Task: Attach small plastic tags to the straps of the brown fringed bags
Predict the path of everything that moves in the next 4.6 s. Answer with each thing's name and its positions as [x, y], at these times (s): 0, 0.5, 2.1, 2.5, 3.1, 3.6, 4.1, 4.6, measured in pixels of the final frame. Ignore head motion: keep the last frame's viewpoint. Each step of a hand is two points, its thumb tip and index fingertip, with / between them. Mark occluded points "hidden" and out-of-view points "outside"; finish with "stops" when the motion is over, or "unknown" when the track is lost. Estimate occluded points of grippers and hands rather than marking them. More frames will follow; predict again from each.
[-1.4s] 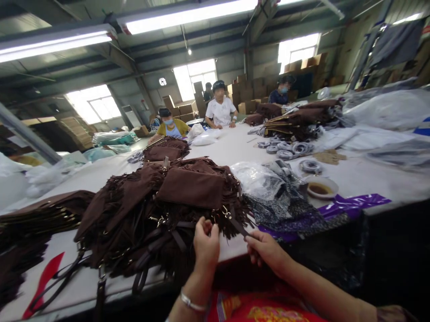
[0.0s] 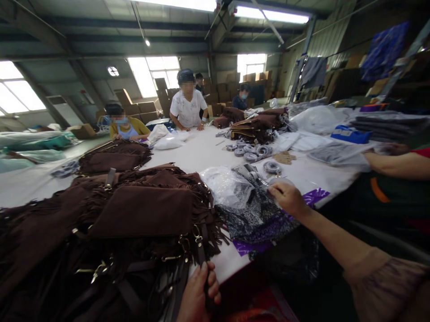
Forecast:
small translucent plastic sleeve: [268, 190] [264, 217] [259, 211] [263, 217] [224, 283] [225, 271] [236, 295] [237, 300]
right hand: [269, 189]/[270, 194] [264, 216]/[262, 221] [263, 215]/[263, 219] [265, 215]/[268, 220] [214, 255]/[217, 260] [219, 258]/[227, 269] [228, 277]/[236, 291] [228, 284]/[230, 290]

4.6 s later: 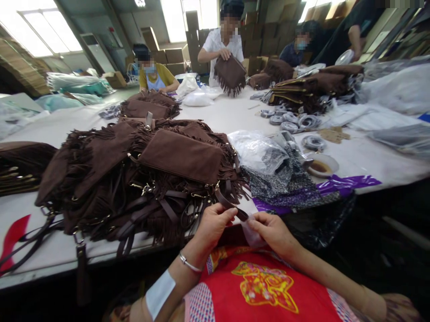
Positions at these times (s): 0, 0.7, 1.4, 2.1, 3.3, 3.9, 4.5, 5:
brown fringed bag with wrist strap: [182, 157] [182, 159] [190, 170] [189, 172] [189, 174] [189, 178] [191, 178] [187, 176]
small translucent plastic sleeve: [253, 233] [252, 236] [253, 234] [247, 231] [237, 232] [230, 223] [236, 232] [225, 233]
left hand: [238, 210]/[237, 211] [229, 201]/[235, 205] [236, 203]/[240, 204] [226, 203]/[227, 211] [227, 217]/[226, 215] [230, 213]/[225, 221] [221, 222]/[224, 226] [215, 221]/[221, 219]
right hand: [248, 221]/[247, 226] [244, 223]/[243, 227] [240, 212]/[237, 216] [230, 204]/[228, 208] [226, 205]/[224, 201] [222, 206]/[220, 202] [223, 209]/[222, 210] [226, 219]/[219, 212]

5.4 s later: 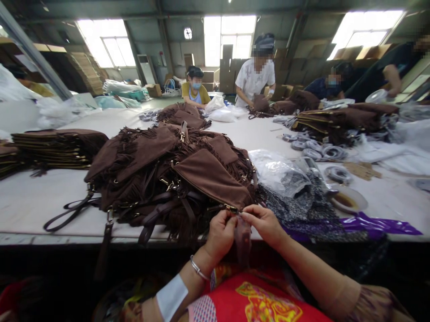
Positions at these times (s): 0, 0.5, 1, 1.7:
small translucent plastic sleeve: [243, 235] [241, 232] [251, 229] [261, 228]
left hand: [236, 218]/[239, 219] [239, 219]/[241, 219] [238, 216]/[242, 217] [255, 224]/[254, 224]
right hand: [243, 214]/[243, 215] [254, 231]/[252, 221] [253, 224]/[250, 232] [263, 223]/[260, 233]

